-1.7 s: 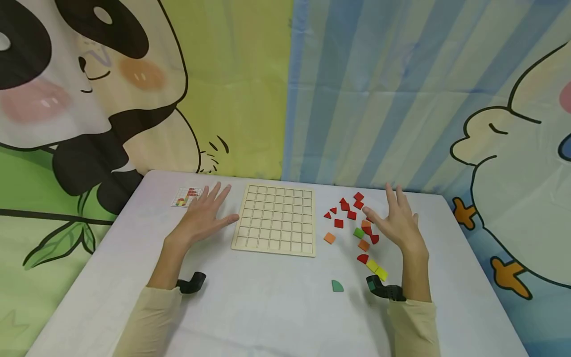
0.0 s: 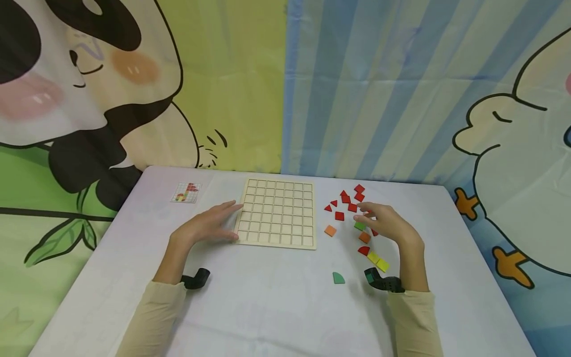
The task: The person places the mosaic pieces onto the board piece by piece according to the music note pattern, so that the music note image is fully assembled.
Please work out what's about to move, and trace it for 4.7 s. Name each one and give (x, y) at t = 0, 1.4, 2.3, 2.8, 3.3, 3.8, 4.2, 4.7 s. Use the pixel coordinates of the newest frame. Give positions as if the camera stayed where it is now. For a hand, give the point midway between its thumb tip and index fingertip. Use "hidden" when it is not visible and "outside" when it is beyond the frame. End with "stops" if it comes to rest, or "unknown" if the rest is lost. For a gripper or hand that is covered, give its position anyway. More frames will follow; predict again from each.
green quarter-circle tile: (338, 279) (338, 279) (338, 279) (337, 277) (336, 274) (333, 261) (320, 244) (286, 225)
right hand: (354, 215) (314, 234) (329, 277) (334, 283) (332, 282) (328, 267) (318, 249) (283, 228)

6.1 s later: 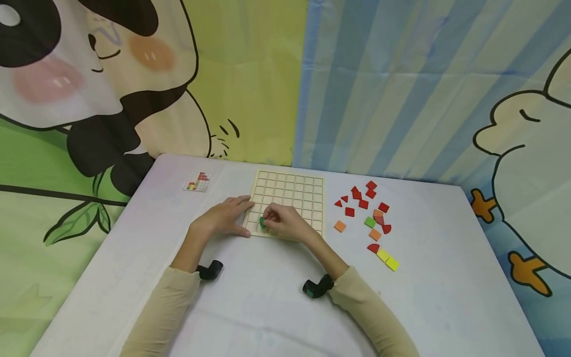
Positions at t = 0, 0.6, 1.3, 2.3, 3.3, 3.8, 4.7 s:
right hand: (260, 223) (260, 227) (262, 229) (261, 235) (370, 197) (383, 249) (381, 259)

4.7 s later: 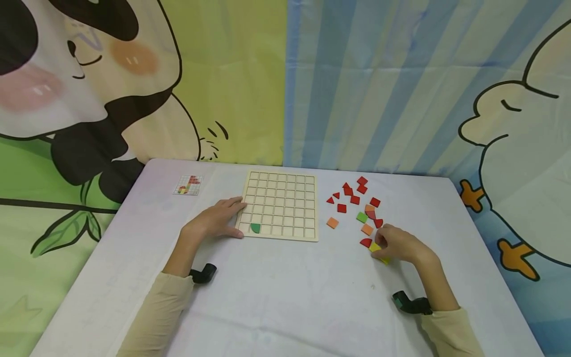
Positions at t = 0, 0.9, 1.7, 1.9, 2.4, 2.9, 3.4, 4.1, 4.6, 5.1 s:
yellow square tile: (375, 248) (291, 208) (265, 227) stops
right hand: (373, 254) (290, 215) (262, 231) (263, 232) (260, 232) (260, 232) (286, 222) (387, 207) (377, 223) (378, 226)

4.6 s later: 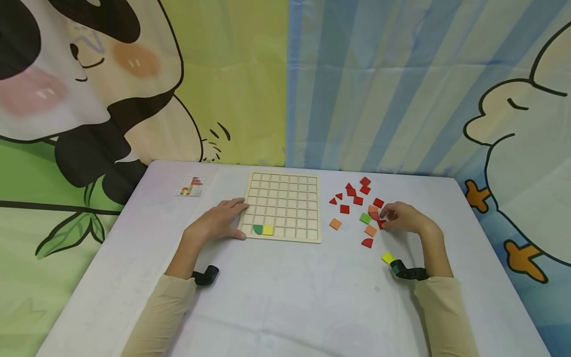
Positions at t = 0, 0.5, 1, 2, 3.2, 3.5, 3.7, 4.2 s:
red quarter-circle tile: (381, 224) (381, 224) (382, 225) (324, 207) (276, 231) stops
right hand: (380, 224) (381, 227) (379, 228) (324, 209) (275, 231) stops

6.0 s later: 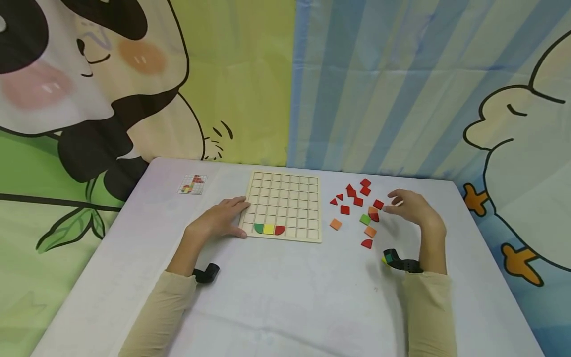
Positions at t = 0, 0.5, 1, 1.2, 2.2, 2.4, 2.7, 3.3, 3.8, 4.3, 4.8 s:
orange square tile: (335, 224) (334, 223) (317, 214) (301, 212) (280, 220) stops

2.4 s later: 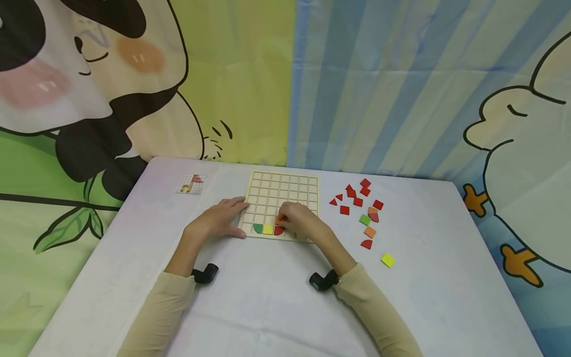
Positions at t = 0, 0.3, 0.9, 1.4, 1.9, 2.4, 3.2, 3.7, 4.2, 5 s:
yellow square tile: (388, 260) (388, 260) (388, 260) (388, 260) (388, 260) (388, 260) (388, 260) (385, 257) (355, 223) (268, 218)
right hand: (276, 225) (276, 225) (277, 228) (317, 205) (363, 200) (381, 204) (390, 253) (386, 261) (349, 228) (267, 217)

